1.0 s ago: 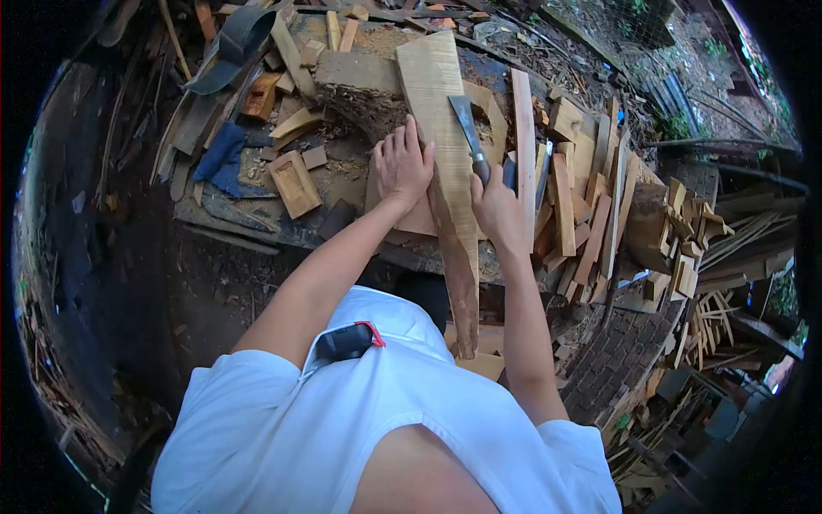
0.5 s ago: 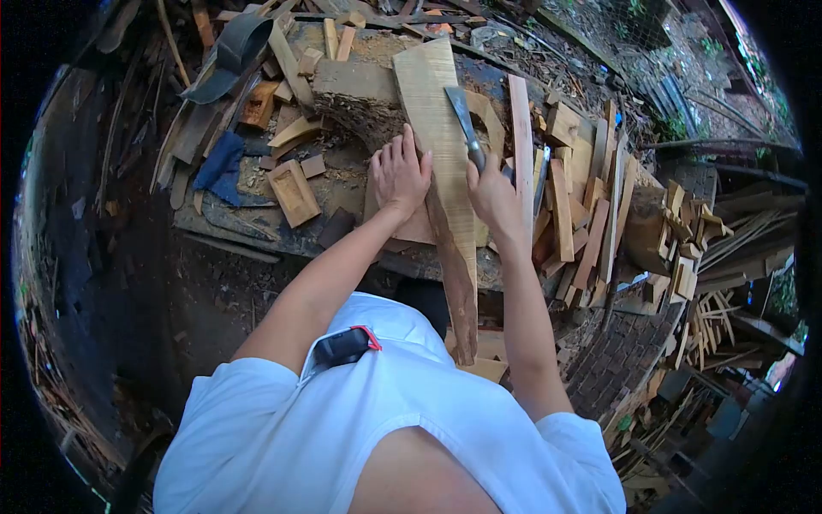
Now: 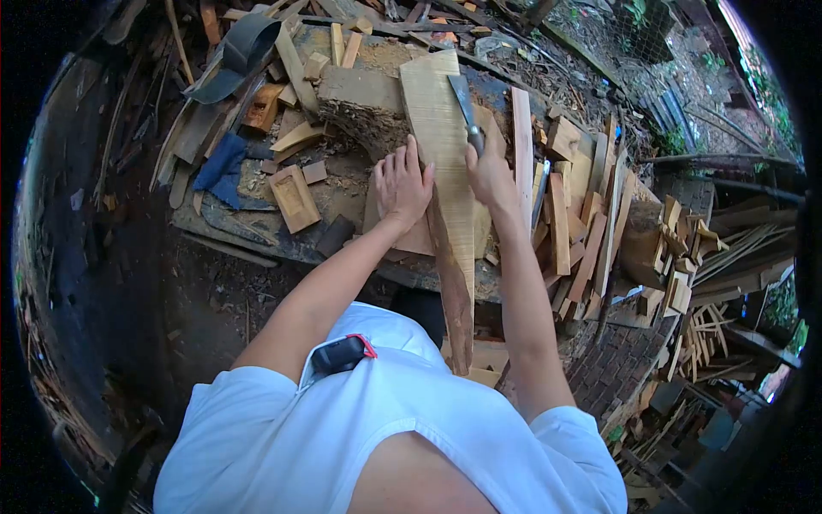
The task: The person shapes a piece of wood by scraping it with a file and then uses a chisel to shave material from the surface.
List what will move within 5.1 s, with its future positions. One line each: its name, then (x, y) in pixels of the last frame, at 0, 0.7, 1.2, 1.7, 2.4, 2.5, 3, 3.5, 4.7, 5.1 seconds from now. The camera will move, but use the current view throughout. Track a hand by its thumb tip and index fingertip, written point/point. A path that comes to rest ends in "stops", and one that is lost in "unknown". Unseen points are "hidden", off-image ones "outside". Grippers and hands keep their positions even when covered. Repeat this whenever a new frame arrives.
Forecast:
long tapered two-tone wooden board: (448, 193) (448, 193) (447, 206) (446, 206) (432, 159) stops
wide-bladed metal chisel with dark handle: (469, 114) (467, 179) (466, 218) (474, 271) (448, 253) (449, 237) (454, 213) (455, 195) (452, 134) (446, 167)
left hand: (430, 165)/(409, 136) (430, 165)/(410, 136) (432, 164)/(411, 136) (431, 156)/(404, 137) (419, 139)/(399, 120) (417, 138)/(399, 121) (418, 141)/(399, 121) stops
right hand: (468, 147)/(484, 149) (471, 224)/(485, 215) (466, 260)/(480, 263) (453, 325)/(481, 304) (448, 298)/(471, 272) (449, 286)/(471, 258) (455, 264)/(474, 240) (456, 242)/(474, 220) (453, 174)/(470, 160) (450, 216)/(467, 195)

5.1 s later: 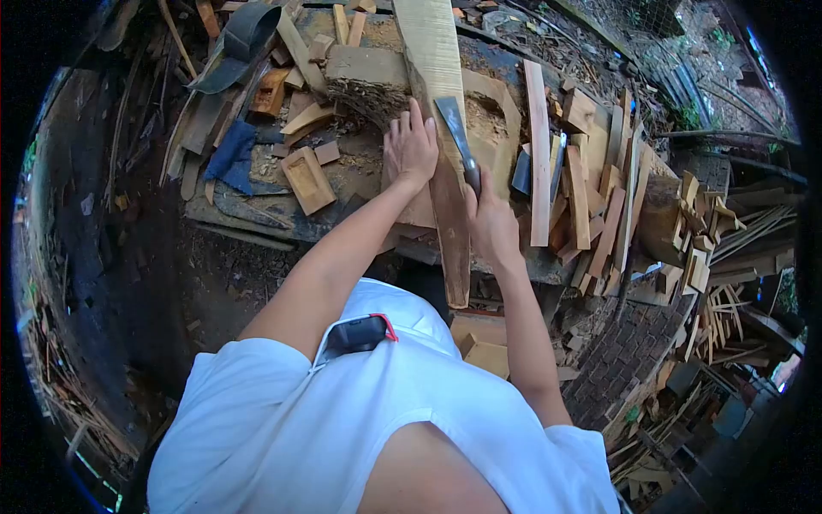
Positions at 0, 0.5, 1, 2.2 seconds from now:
wide-bladed metal chisel with dark handle: (461, 140) (453, 119) (449, 100) (471, 94)
right hand: (468, 190)/(484, 168) (461, 164)/(478, 147) (455, 137)/(470, 122) (472, 131)/(487, 124)

